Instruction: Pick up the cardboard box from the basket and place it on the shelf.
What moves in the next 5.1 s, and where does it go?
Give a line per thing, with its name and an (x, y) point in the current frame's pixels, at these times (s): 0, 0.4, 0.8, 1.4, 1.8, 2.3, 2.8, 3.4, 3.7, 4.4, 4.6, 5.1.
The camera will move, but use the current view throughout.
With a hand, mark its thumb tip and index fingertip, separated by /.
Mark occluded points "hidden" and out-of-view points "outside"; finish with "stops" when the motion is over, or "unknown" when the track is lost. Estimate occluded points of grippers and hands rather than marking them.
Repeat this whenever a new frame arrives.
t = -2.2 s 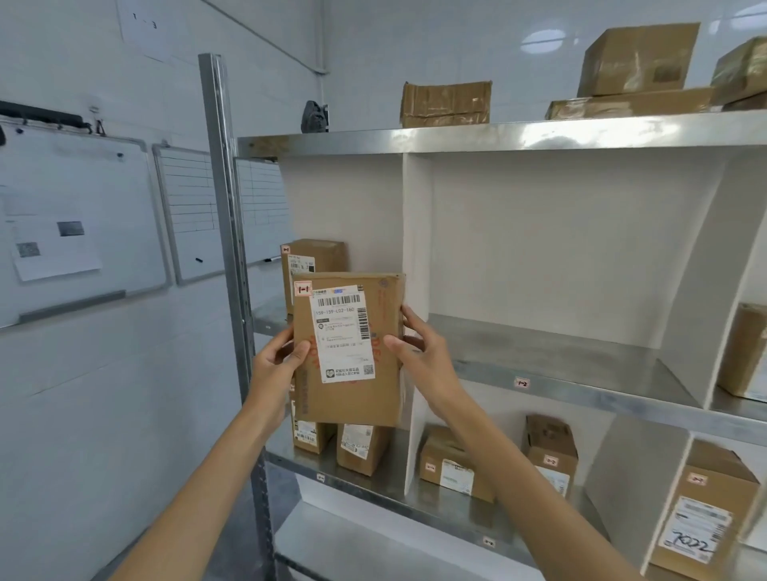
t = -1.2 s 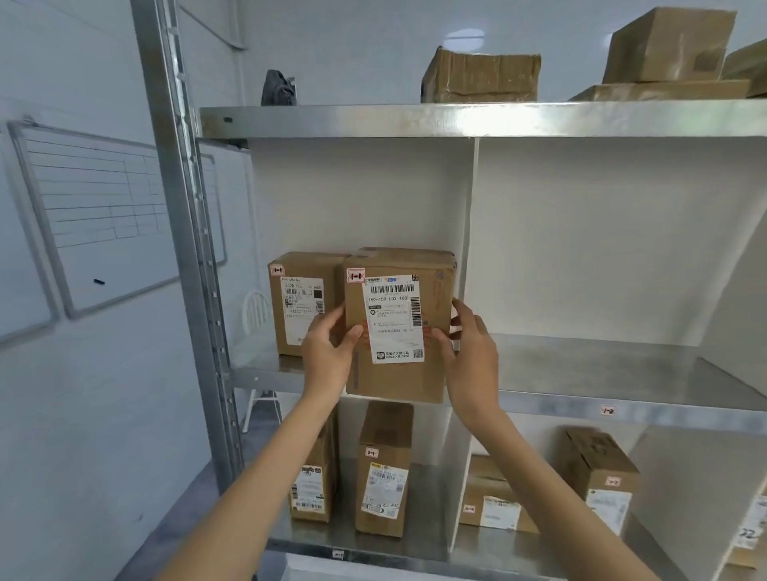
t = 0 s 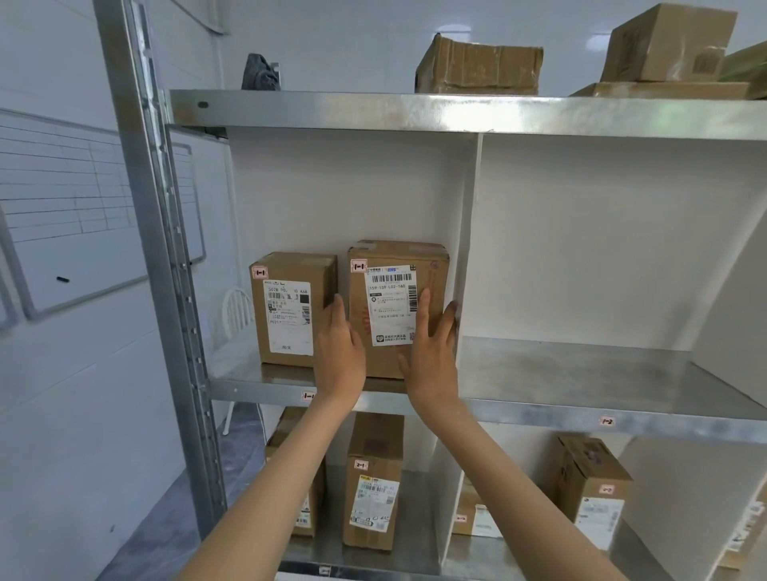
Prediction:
left hand: (349, 322)/(336, 292) (350, 344)/(350, 311) (303, 556)/(303, 493) unknown
right hand: (401, 351)/(429, 290) (400, 375)/(401, 319) (369, 545)/(345, 491) unknown

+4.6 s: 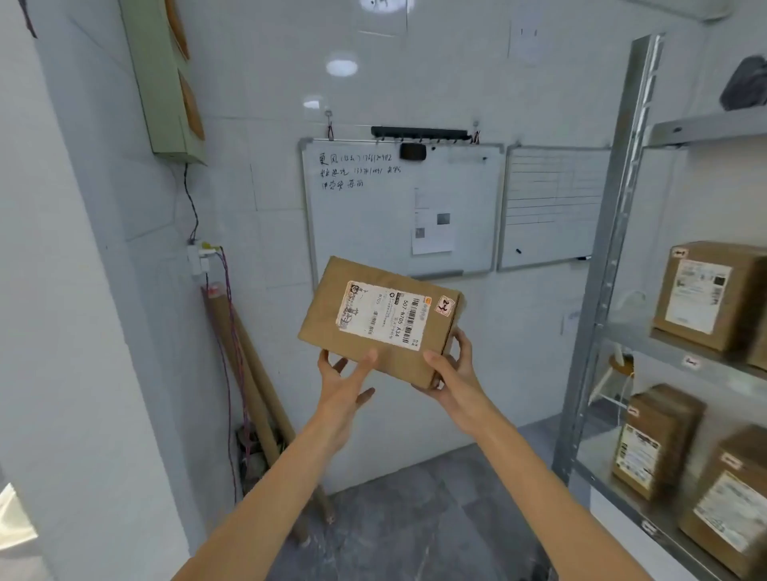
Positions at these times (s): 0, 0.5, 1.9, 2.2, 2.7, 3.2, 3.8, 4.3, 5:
cardboard box with red handwriting: (381, 321) (428, 329) (668, 417) (735, 496) outside hidden hidden hidden hidden
left hand: (377, 349)/(331, 335) (407, 376)/(385, 338) (619, 410)/(614, 407) (671, 488)/(661, 467) outside unknown
right hand: (419, 353)/(443, 328) (513, 311)/(505, 289) (724, 445)/outside outside unknown

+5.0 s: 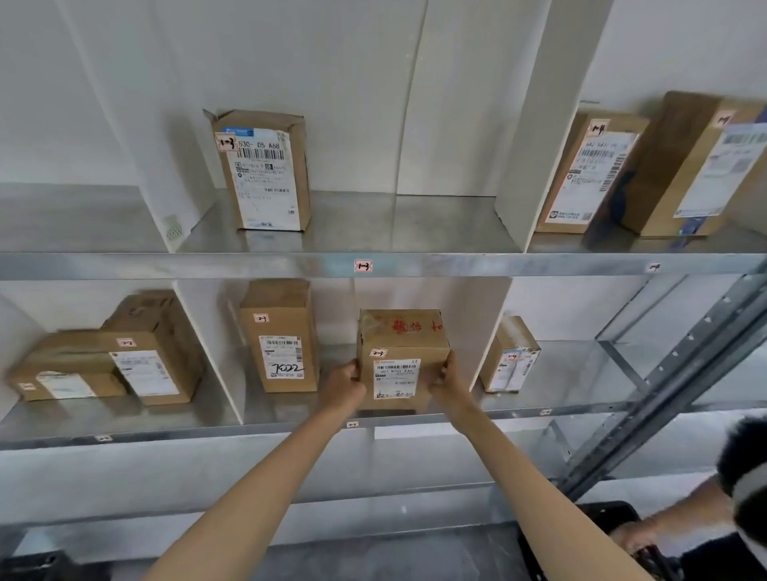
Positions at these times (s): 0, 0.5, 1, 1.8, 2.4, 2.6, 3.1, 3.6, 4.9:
cardboard box with red handwriting: (401, 359) (397, 370) (404, 357) (403, 348) (406, 341) (406, 341) (406, 341) hidden hidden
left hand: (367, 382)/(378, 370) (373, 374)/(379, 373) (382, 361)/(389, 358) (369, 356)/(362, 340) (304, 317)/(310, 305) (232, 326)/(243, 314) outside unknown
right hand: (432, 390)/(432, 352) (429, 391)/(428, 349) (425, 377)/(432, 343) (429, 378)/(431, 362) (330, 332)/(313, 339) (269, 331)/(250, 346) outside unknown

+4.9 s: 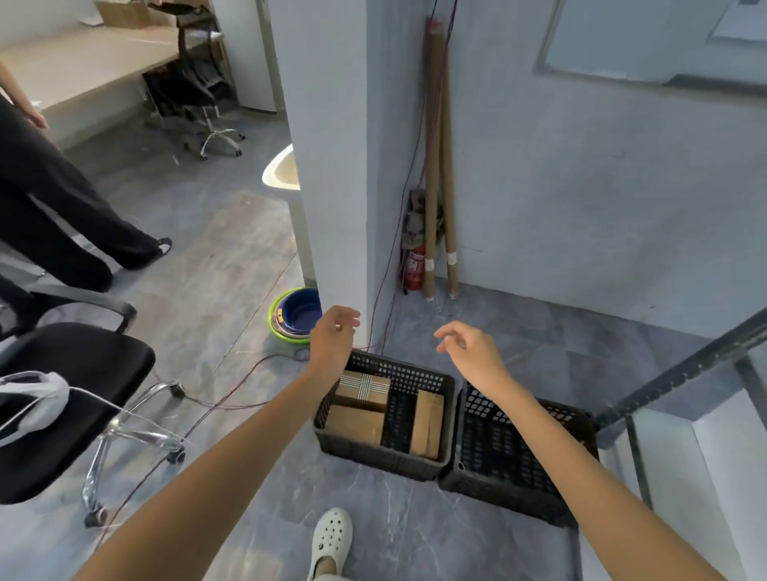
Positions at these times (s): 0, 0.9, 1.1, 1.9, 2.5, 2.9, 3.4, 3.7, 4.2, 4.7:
cardboard box with striped tape: (362, 389) (362, 389) (362, 389) (381, 381) (463, 249) (562, 118) (686, 117) outside outside hidden
left hand: (345, 327)/(357, 316) (338, 357)/(341, 359) (342, 382)/(342, 377) (356, 385)/(357, 380) (419, 242)/(425, 230) (486, 102)/(489, 122) (599, 121)/(580, 127) (701, 151)/(690, 135) outside unknown
right hand: (451, 336)/(435, 336) (397, 372)/(391, 370) (391, 382)/(389, 380) (399, 387)/(408, 382) (494, 254)/(508, 247) (659, 112)/(646, 140) outside outside unknown

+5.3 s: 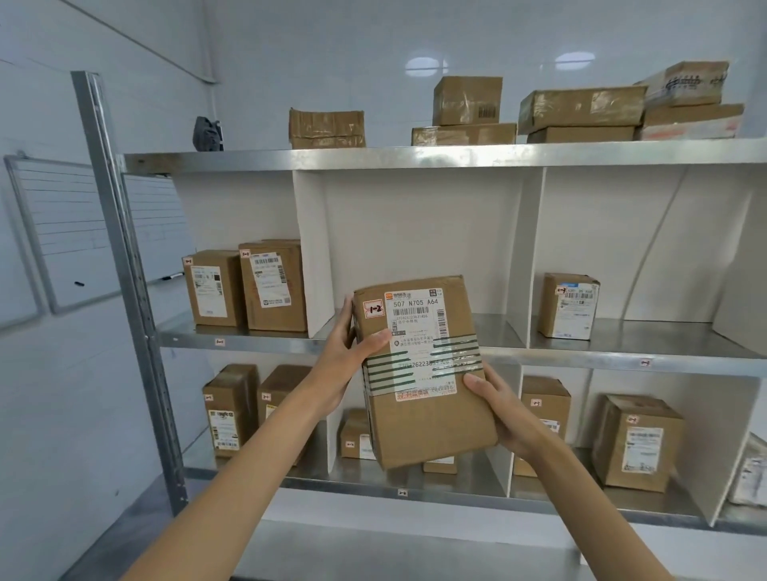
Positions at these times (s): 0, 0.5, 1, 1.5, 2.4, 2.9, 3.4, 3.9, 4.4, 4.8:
cardboard box with striped tape: (424, 370) (450, 365) (435, 344) (390, 299) (376, 289) (374, 285) stops
left hand: (395, 336)/(370, 296) (422, 349)/(398, 329) (411, 335)/(388, 322) (364, 299)/(353, 282) (354, 287)/(348, 277) (353, 282)/(346, 274) (352, 279)/(342, 268) (351, 260)/(350, 249) (316, 292)/(321, 286) (117, 416)/(127, 404)
right hand: (457, 376)/(448, 354) (479, 375)/(486, 348) (468, 360)/(476, 333) (410, 318)/(424, 296) (393, 303)/(404, 286) (391, 303)/(401, 284) (389, 301)/(400, 281) (396, 275)/(403, 256) (373, 301)/(366, 286) (228, 381)/(211, 368)

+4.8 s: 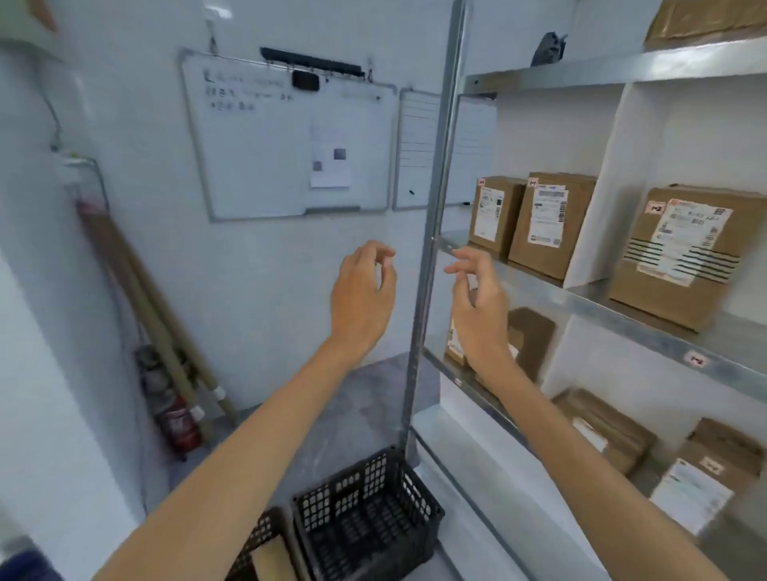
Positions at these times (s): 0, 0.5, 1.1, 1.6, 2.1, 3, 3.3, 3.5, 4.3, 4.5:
cardboard box marked 7786: hidden outside outside outside outside (184, 471) (190, 347) (210, 284) (457, 245) (518, 254)
left hand: (385, 261)/(393, 257) (70, 368)/(92, 379) (68, 517)/(79, 526) outside outside (133, 489)/(137, 474) (130, 368)/(142, 349) (150, 298)/(154, 284) (395, 255)/(401, 266) (451, 274)/(451, 259)
right hand: (458, 272)/(449, 255) (188, 362)/(171, 350) (180, 490)/(171, 487) outside outside (235, 465)/(227, 453) (253, 351)/(242, 335) (281, 276)/(274, 279) (548, 240)/(546, 248) (631, 247)/(624, 250)

